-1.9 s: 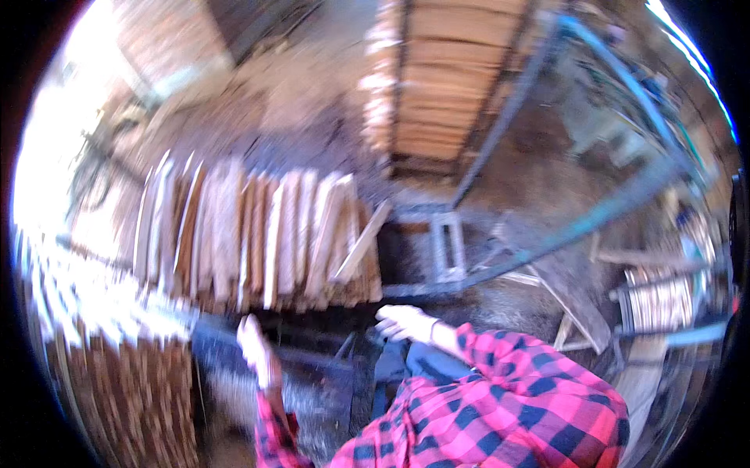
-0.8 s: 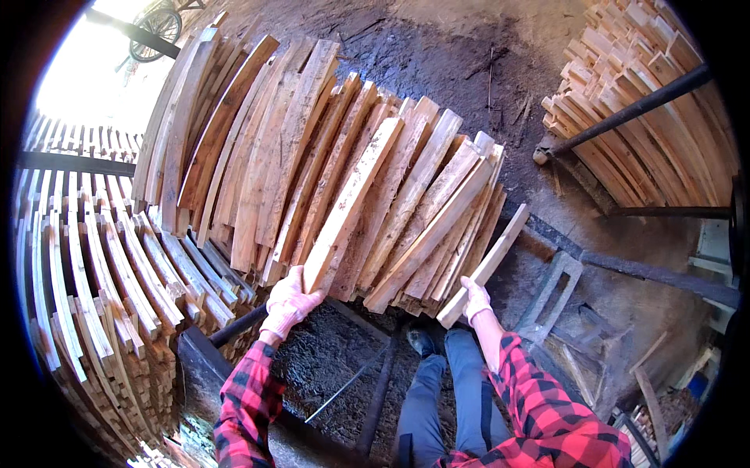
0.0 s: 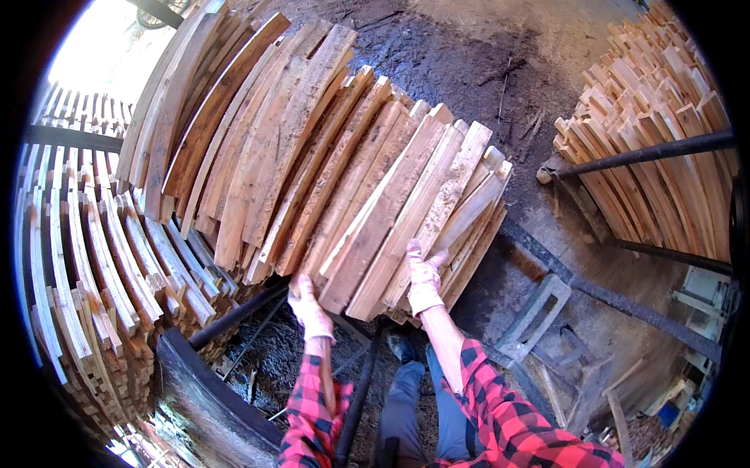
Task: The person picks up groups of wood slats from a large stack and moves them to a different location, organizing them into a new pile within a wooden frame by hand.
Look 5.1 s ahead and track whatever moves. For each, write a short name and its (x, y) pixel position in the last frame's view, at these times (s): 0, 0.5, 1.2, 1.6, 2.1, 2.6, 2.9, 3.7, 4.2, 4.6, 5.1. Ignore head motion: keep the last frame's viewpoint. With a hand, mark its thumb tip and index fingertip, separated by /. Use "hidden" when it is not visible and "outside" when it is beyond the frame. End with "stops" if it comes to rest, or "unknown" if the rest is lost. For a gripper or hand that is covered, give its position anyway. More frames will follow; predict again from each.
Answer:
bundle of wood slats: (401, 216) (433, 220) (415, 245) (426, 317) (324, 373) hidden hidden hidden hidden hidden hidden
bundle of wood slats: hidden hidden hidden hidden hidden hidden hidden (421, 245) (421, 245) (443, 234) (462, 238)
left hand: (305, 276)/(295, 281) (389, 287)/(371, 291) (386, 261)/(396, 264) (404, 339)/(423, 330) (394, 430)/(385, 392) outside unknown
right hand: (409, 241)/(446, 253) (466, 259)/(445, 262) (422, 289)/(417, 280) (456, 320)/(447, 311) (411, 441)/(380, 366) unknown

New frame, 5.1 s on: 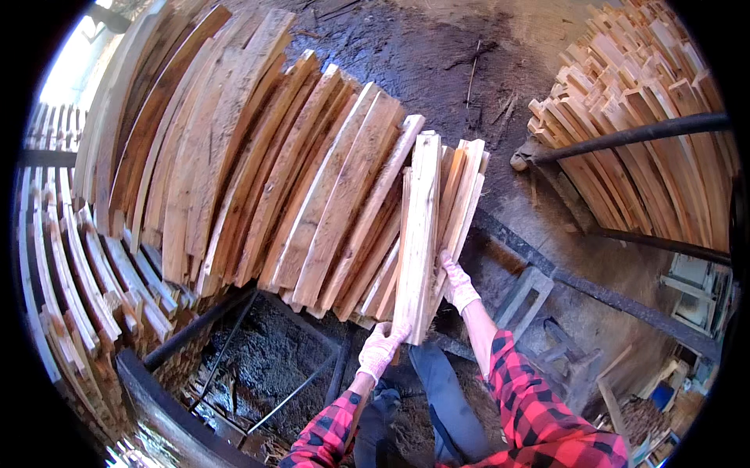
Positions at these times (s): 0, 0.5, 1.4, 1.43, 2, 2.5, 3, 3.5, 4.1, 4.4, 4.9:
bundle of wood slats: (428, 234) (423, 257) (406, 339) (392, 341) hidden hidden hidden hidden hidden hidden hidden
bundle of wood slats: (337, 193) (337, 193) (337, 193) (337, 193) (337, 193) (337, 193) (337, 193) (337, 193) (349, 202) (387, 207) (368, 235)
left hand: (407, 328)/(389, 326) (392, 297)/(391, 288) (363, 446)/(373, 383) (350, 461)/(359, 391) unknown
right hand: (444, 254)/(437, 254) (447, 293)/(436, 287) (485, 410)/(445, 366) (481, 426)/(437, 374) unknown

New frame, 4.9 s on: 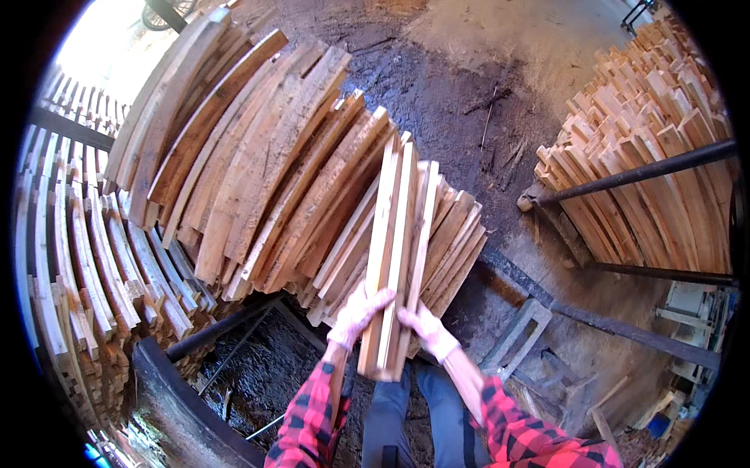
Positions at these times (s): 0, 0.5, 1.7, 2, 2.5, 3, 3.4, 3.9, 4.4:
bundle of wood slats: (398, 257) (429, 342) outside outside outside stops
bundle of wood slats: hidden hidden hidden (418, 264) (418, 264) (418, 264) (423, 261) (446, 271) (455, 271)
left hand: (391, 292)/(383, 281) (443, 384)/(420, 348) outside outside/(178, 465) outside (360, 350)/(357, 351) (358, 321)/(364, 319) (440, 355)/(425, 355) (449, 310)/(442, 311)
right hand: (399, 314)/(403, 297) (469, 350)/(441, 333) outside outside (363, 453)/(350, 446) (454, 337)/(464, 326) (419, 291)/(453, 291) (470, 301)/(475, 298) (483, 296)/(457, 303)

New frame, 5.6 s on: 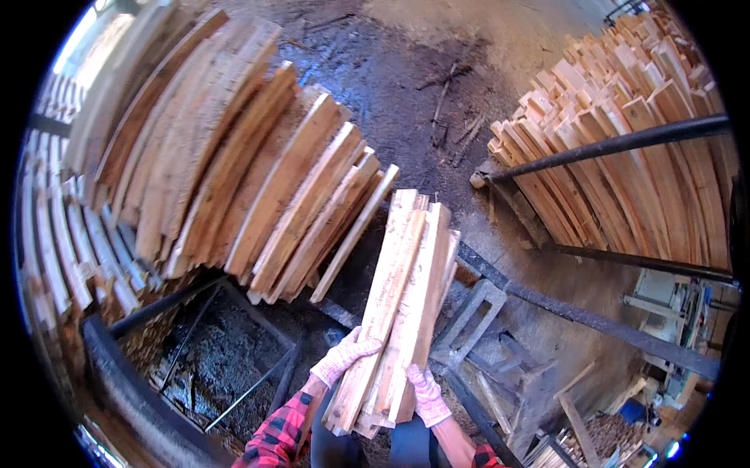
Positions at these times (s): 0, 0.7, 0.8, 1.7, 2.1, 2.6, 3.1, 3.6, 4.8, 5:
bundle of wood slats: (396, 310) (138, 424) (138, 437) outside stops
bundle of short wood slats: hidden (388, 308) (388, 308) (388, 308) (388, 308) (388, 308) (388, 281) (233, 404) (91, 408) (91, 408)
left hand: (380, 343)/(375, 326) outside/(254, 447) outside/(247, 457) outside/(129, 465) (347, 329)/(326, 311) (354, 280)/(349, 269) (384, 314)/(383, 304) (351, 419)/(310, 385) (96, 411)/(77, 403) (131, 274)/(121, 277)
right hand: (409, 368)/(415, 354) outside/(220, 452) outside/(201, 461) (252, 451)/(246, 424) (415, 353)/(425, 344) (421, 288)/(430, 286) (395, 314)/(398, 302) (344, 416)/(322, 353) (226, 411)/(224, 373) (228, 372)/(234, 333)

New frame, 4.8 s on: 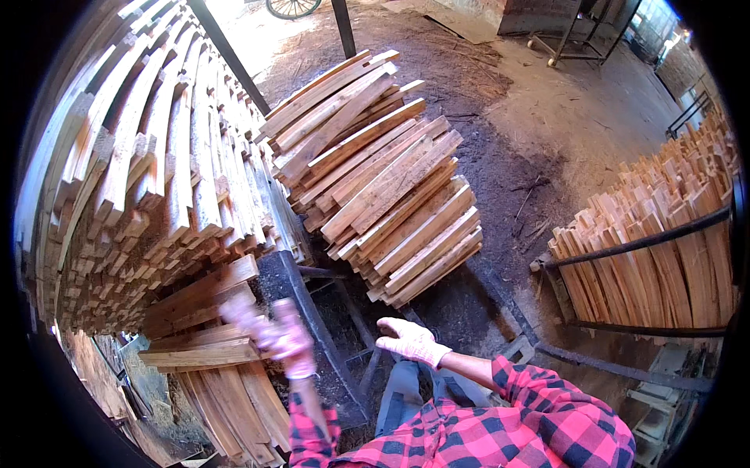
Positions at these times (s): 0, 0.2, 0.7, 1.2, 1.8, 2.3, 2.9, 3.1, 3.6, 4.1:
bundle of wood slats: (393, 185) (393, 185) (387, 194) (420, 205) (422, 209) (427, 238) (466, 263) (453, 236) (246, 400) (208, 387)
left hand: (284, 311)/(241, 302) (344, 241)/(316, 240) (324, 224)/(329, 230) (410, 269)/(395, 275) (410, 236)/(395, 224) (394, 255)/(397, 264) (453, 289)/(448, 278) (449, 299)/(431, 268) (278, 445)/(267, 409) (197, 403)/(193, 405)
right hand: (378, 344)/(380, 322) (386, 321)/(389, 302) (382, 230)/(408, 226) (428, 243)/(429, 243) (414, 256)/(429, 242) (449, 281)/(438, 273) (470, 319)/(486, 288) (481, 327)/(490, 275) (326, 435)/(267, 369) (326, 436)/(291, 413)

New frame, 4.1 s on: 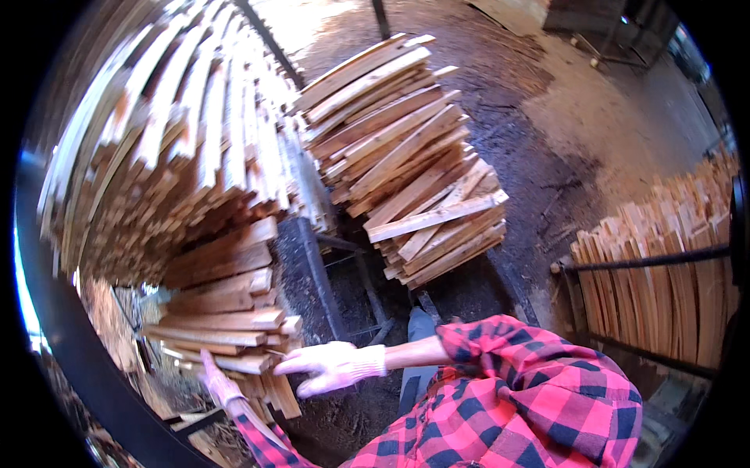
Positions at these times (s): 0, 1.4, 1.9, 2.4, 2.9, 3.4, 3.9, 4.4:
bundle of wood slats: (443, 216) (447, 216) (458, 229) (451, 265) (346, 255) (186, 292) (232, 259) hidden
left hand: (202, 350)/(199, 353) (419, 238)/(398, 232) (438, 246)/(430, 252) (452, 276)/(434, 266) (395, 323)/(341, 310) (197, 290)/(186, 287) (396, 239)/(368, 218) (394, 247)/(384, 255)
right hand: (308, 395)/(281, 368) (441, 232)/(438, 243) (470, 248)/(456, 248) (457, 292)/(450, 289) (408, 326)/(395, 294) (174, 337)/(158, 305) (425, 293)/(424, 300) (459, 257)/(468, 272)

